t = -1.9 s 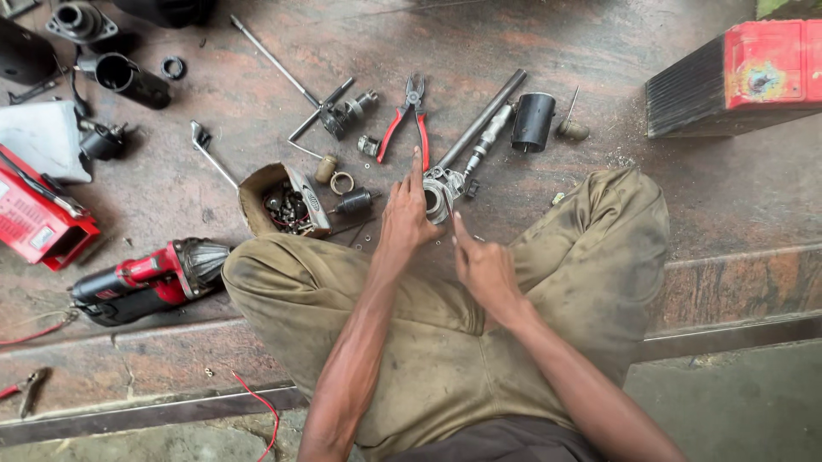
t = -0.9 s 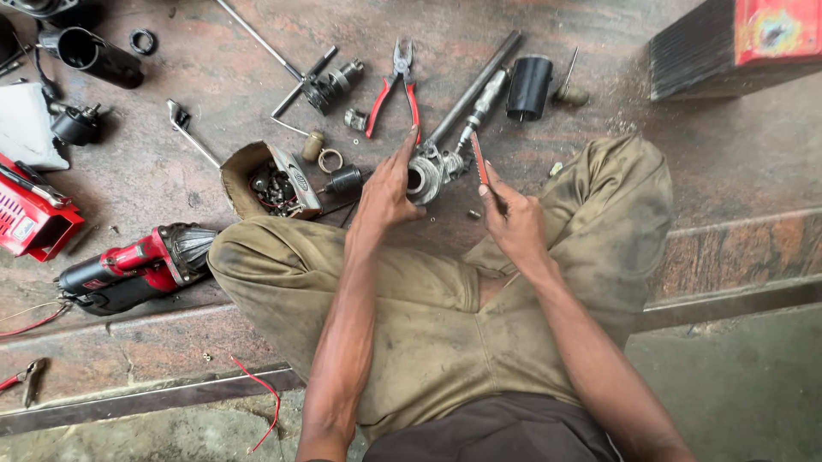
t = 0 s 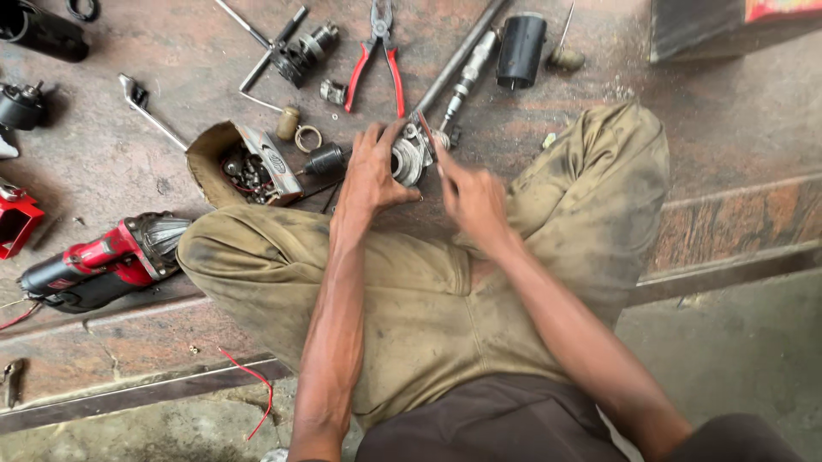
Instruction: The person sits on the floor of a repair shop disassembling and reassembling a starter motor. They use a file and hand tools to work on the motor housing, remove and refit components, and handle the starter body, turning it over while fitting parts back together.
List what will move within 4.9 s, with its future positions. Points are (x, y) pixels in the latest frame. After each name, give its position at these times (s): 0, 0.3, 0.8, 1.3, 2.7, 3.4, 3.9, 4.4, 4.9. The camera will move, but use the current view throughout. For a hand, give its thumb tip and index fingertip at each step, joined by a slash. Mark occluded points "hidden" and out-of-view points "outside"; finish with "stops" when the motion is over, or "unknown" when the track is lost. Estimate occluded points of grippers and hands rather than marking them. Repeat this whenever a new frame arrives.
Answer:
thin red file blade: (429, 139) (433, 131) (435, 128) (433, 159) (428, 153) (432, 151) (424, 133) (423, 135) (439, 143)
right hand: (443, 175)/(437, 141) (447, 176)/(439, 142) (449, 173)/(444, 142) (445, 181)/(436, 153) (435, 201)/(432, 161) (448, 191)/(441, 160) (443, 178)/(436, 151) (437, 166)/(430, 137) (453, 172)/(446, 140)

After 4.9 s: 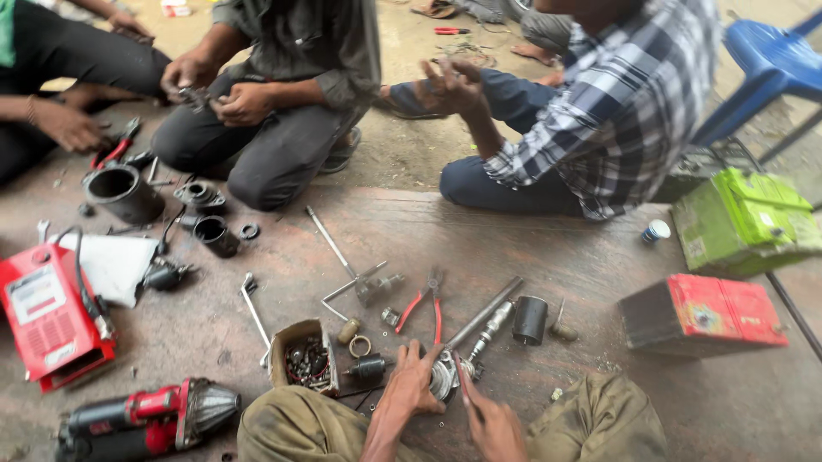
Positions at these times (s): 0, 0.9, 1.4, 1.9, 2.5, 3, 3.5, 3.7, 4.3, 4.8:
silver starter motor housing: (443, 376) (454, 368) (463, 359) (466, 356) (464, 361) (459, 367) stops
thin red file blade: (461, 377) (492, 371) (491, 358) (490, 355) (490, 352) (480, 361) (477, 361) (480, 368) stops
left hand: (438, 413)/(440, 344) (459, 399)/(453, 324) (465, 383)/(472, 320) (467, 378)/(471, 315) (469, 396)/(469, 326) (461, 402)/(460, 329) (456, 392)/(461, 324) (455, 392)/(460, 325) (452, 402)/(456, 335) (450, 405)/(455, 337)
right hand: (470, 406)/(467, 376) (497, 391)/(498, 368) (490, 360)/(489, 346) unknown

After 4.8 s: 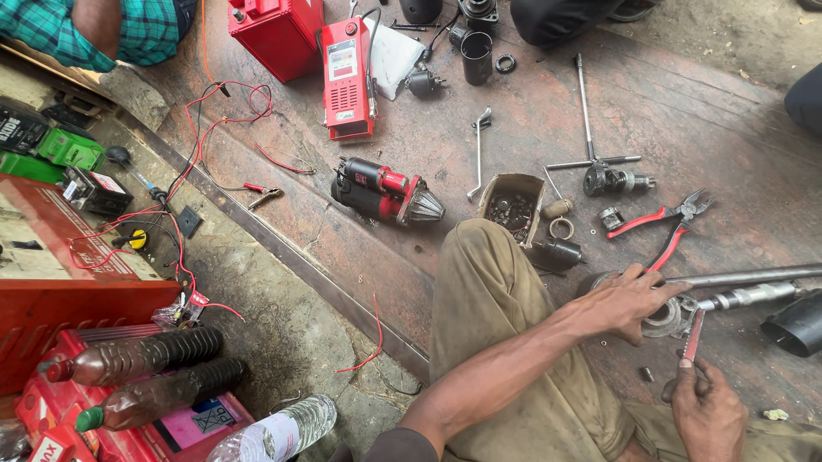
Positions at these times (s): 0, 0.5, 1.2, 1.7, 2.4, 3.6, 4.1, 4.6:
silver starter motor housing: (665, 316) (659, 319) (666, 308) (651, 304) (655, 314) stops
thin red file blade: (694, 338) (687, 345) (703, 338) (682, 312) (690, 344) (688, 309) (683, 304) (681, 312)
left hand: (630, 340)/(689, 284) (635, 343)/(688, 279) (636, 340)/(697, 259) (629, 327)/(684, 253) (617, 328)/(675, 267) (620, 331)/(670, 290) (616, 332)/(668, 285) (613, 328)/(664, 289)
right hand: (681, 365)/(689, 365) (676, 367)/(689, 357) (689, 368)/(695, 355) (668, 351)/(683, 316) (679, 365)/(695, 335) (679, 352)/(695, 321) stops

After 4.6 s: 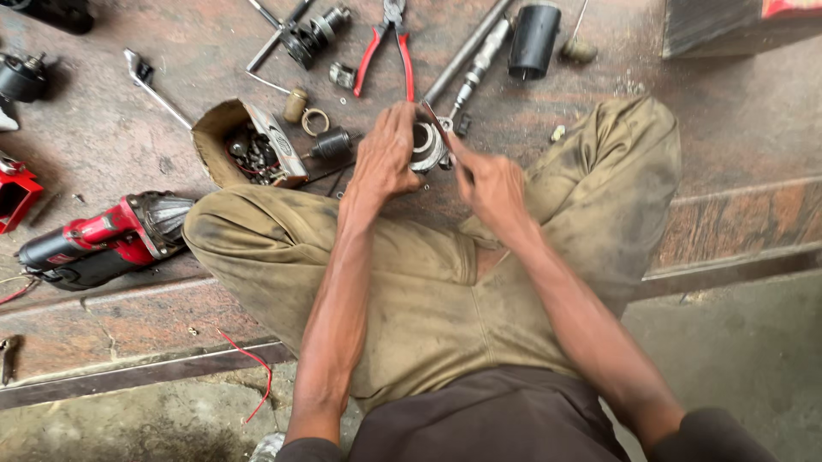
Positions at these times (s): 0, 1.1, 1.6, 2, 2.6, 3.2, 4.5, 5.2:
silver starter motor housing: (428, 144) (421, 145) (421, 145) (422, 144) (426, 145) (429, 147) (410, 140) (417, 138)
thin red file blade: (438, 124) (438, 133) (444, 144) (444, 138) (462, 116) (455, 140) (439, 128) (443, 138)
right hand: (458, 159)/(446, 127) (456, 164)/(442, 132) (461, 177)/(448, 146) (463, 176)/(451, 142) (472, 166)/(466, 132) (461, 181)/(457, 163) (444, 170)/(442, 131) (446, 174)/(444, 138)

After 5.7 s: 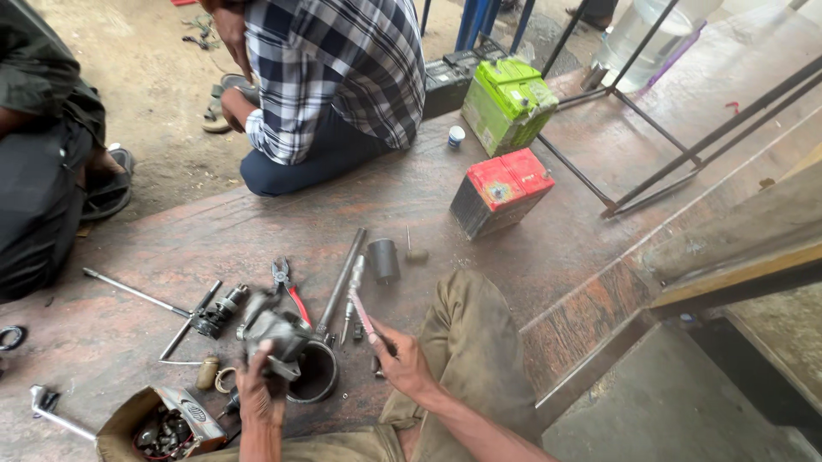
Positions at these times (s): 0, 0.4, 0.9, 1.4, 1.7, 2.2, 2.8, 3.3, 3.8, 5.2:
silver starter motor housing: (275, 336) (267, 338) (317, 340) (331, 350) (314, 357) (314, 363) (317, 356) (319, 354) (320, 354) (313, 364)
thin red file blade: (362, 317) (349, 328) (364, 343) (343, 320) (356, 337) (336, 334) (346, 348) (349, 349) (336, 333) (339, 363)
left hand: (270, 349)/(255, 335) (257, 350)/(256, 332) (319, 350)/(286, 323) (344, 371)/(315, 328) (326, 380)/(301, 340) (317, 399)/(288, 340) (329, 383)/(302, 334) (334, 380)/(304, 333) (334, 382)/(303, 335) (326, 391)/(294, 350)
right hand: (368, 345)/(364, 319) (363, 348)/(358, 327) (360, 343)/(351, 329) (362, 341)/(355, 329) (358, 343)/(350, 335) (359, 345)/(354, 337) (356, 373)/(345, 346) (353, 367)/(341, 335) (356, 366)/(342, 339) (355, 387)/(344, 349)

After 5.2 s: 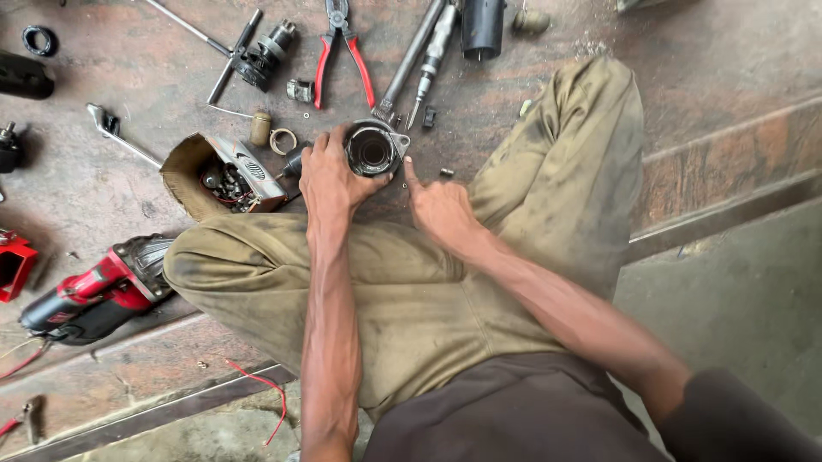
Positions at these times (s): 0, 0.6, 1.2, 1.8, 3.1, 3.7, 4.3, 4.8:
thin red file blade: (402, 153) (404, 142) (408, 134) (411, 126) (392, 121) (416, 134) (412, 125) (404, 134)
left hand: (386, 181)/(353, 128) (384, 185)/(356, 126) (386, 182)/(354, 127) (388, 179)/(356, 125) (397, 180)/(359, 119) (389, 157)/(348, 123) (380, 165)/(350, 106) (374, 162)/(352, 108)
right hand: (416, 182)/(410, 138) (415, 180)/(409, 138) (418, 179)/(413, 138) (427, 177)/(418, 141) (411, 188)/(406, 139) (422, 164)/(419, 137) (440, 142)/(440, 129) (422, 152)/(418, 132)

